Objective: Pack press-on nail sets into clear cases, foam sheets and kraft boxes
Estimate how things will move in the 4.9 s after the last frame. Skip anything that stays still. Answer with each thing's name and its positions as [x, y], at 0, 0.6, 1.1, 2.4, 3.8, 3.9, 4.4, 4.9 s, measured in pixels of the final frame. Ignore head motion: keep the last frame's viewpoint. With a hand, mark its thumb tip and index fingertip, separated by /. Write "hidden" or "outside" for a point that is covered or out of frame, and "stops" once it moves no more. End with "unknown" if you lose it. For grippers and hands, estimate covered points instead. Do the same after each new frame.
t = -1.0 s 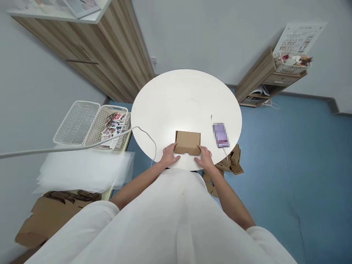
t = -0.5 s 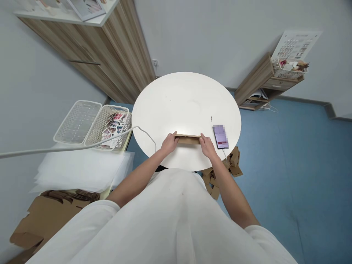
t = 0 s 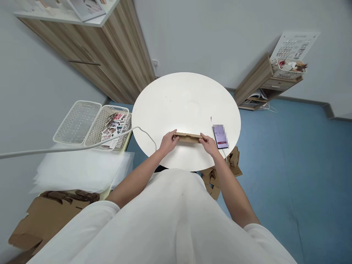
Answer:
small kraft cardboard box: [188, 137] [188, 137] [187, 136] [185, 137] [186, 141] [186, 141] [186, 148] [188, 150]
left hand: [178, 138]/[178, 131] [174, 138]/[178, 133] [174, 135]/[176, 132] [171, 135]/[173, 136] [173, 147]/[174, 141] [173, 149]/[173, 144] [173, 152]/[172, 150] [175, 150]/[173, 153]
right hand: [201, 139]/[200, 133] [201, 141]/[200, 135] [200, 141]/[199, 136] [198, 143]/[196, 136] [198, 150]/[198, 143] [198, 152]/[198, 146] [193, 159]/[196, 153] [196, 159]/[197, 160]

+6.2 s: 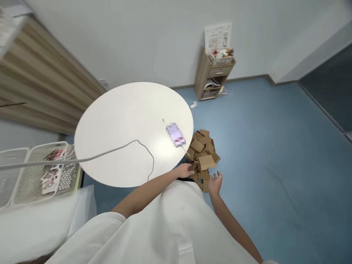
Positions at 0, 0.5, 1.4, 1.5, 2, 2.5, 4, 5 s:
card of dark blue press-on nails: hidden hidden [66, 168] [66, 168] [66, 168] [63, 167] [55, 186] [112, 157]
left hand: [195, 174]/[193, 167] [141, 169]/[142, 165] [48, 223]/[54, 217] [47, 222]/[52, 217] [41, 202]/[43, 197] [69, 176]/[68, 170] [45, 193]/[54, 185] [110, 166]/[107, 151]
right hand: [211, 175]/[217, 170] [155, 171]/[153, 163] [62, 198]/[69, 193] [60, 196]/[67, 191] [57, 178]/[58, 174] [65, 170]/[67, 169] [48, 187]/[62, 182] [116, 163]/[117, 149]

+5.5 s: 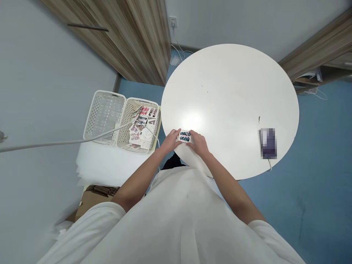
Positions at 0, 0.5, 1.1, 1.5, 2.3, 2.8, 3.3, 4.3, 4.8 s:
card of dark blue press-on nails: [185, 136] [182, 135] [180, 130] [179, 127] [175, 125] stops
left hand: [181, 142]/[182, 130] [177, 141]/[178, 129] [173, 140]/[176, 133] [174, 136]/[178, 130] [172, 138]/[175, 130] [173, 140]/[174, 132] [173, 139]/[173, 130] [176, 153]/[173, 144] [151, 171]/[150, 164]
right hand: [187, 143]/[189, 132] [184, 143]/[185, 131] [183, 140]/[185, 131] [178, 140]/[179, 133] [179, 139]/[178, 132] [179, 140]/[177, 133] [178, 139]/[178, 132] [185, 157]/[181, 150] [169, 165]/[165, 160]

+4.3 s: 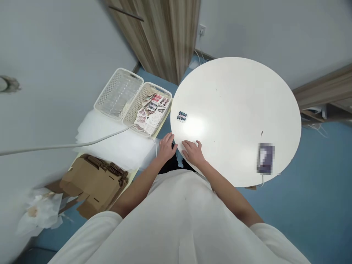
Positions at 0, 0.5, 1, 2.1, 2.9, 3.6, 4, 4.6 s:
clear hinged plastic case: hidden hidden hidden hidden hidden [108, 123] [129, 145] [191, 166]
left hand: [177, 144]/[175, 136] [149, 155]/[150, 147] [129, 158]/[130, 151] [107, 116]/[103, 107] [108, 119]/[107, 110] [104, 125]/[100, 119] [123, 146]/[125, 140] [190, 163]/[190, 157]
right hand: [184, 150]/[182, 143] [168, 153]/[165, 148] [146, 151]/[146, 148] [121, 120]/[116, 113] [118, 121]/[121, 114] [113, 129]/[118, 116] [135, 149]/[140, 139] [198, 172]/[201, 163]

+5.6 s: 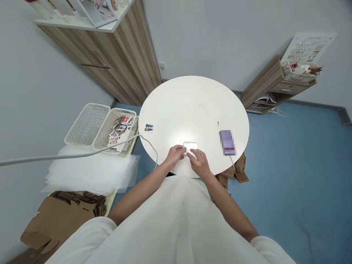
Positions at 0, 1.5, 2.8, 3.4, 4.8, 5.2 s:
left hand: [187, 148]/[185, 151] [188, 160]/[190, 142] [189, 161]/[190, 145] [183, 161]/[182, 154] [180, 164]/[180, 156] [182, 159]/[183, 151]
right hand: [190, 160]/[185, 156] [194, 164]/[200, 142] [196, 154]/[196, 147] [200, 140]/[194, 147] [189, 163]/[193, 158] [192, 158]/[193, 152]

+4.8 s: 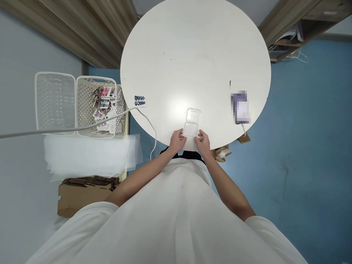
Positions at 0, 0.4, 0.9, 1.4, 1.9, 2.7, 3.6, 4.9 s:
card of dark blue press-on nails: [140, 100] [140, 100] [140, 100] [140, 100] [140, 100] [142, 102] [159, 112] [192, 121]
clear hinged plastic case: [192, 123] [194, 115] stops
left hand: [185, 138]/[183, 129] [187, 132]/[187, 123] [187, 131]/[186, 122] [174, 130]/[170, 122] [141, 116]/[138, 107] [139, 109]/[139, 98] [155, 119]/[155, 103] [186, 128]/[189, 116]
right hand: [196, 137]/[199, 130] [198, 130]/[199, 123] [198, 130]/[199, 123] [193, 128]/[191, 122] [160, 117]/[158, 112] [149, 109]/[149, 97] [164, 120]/[166, 103] [197, 129]/[196, 116]

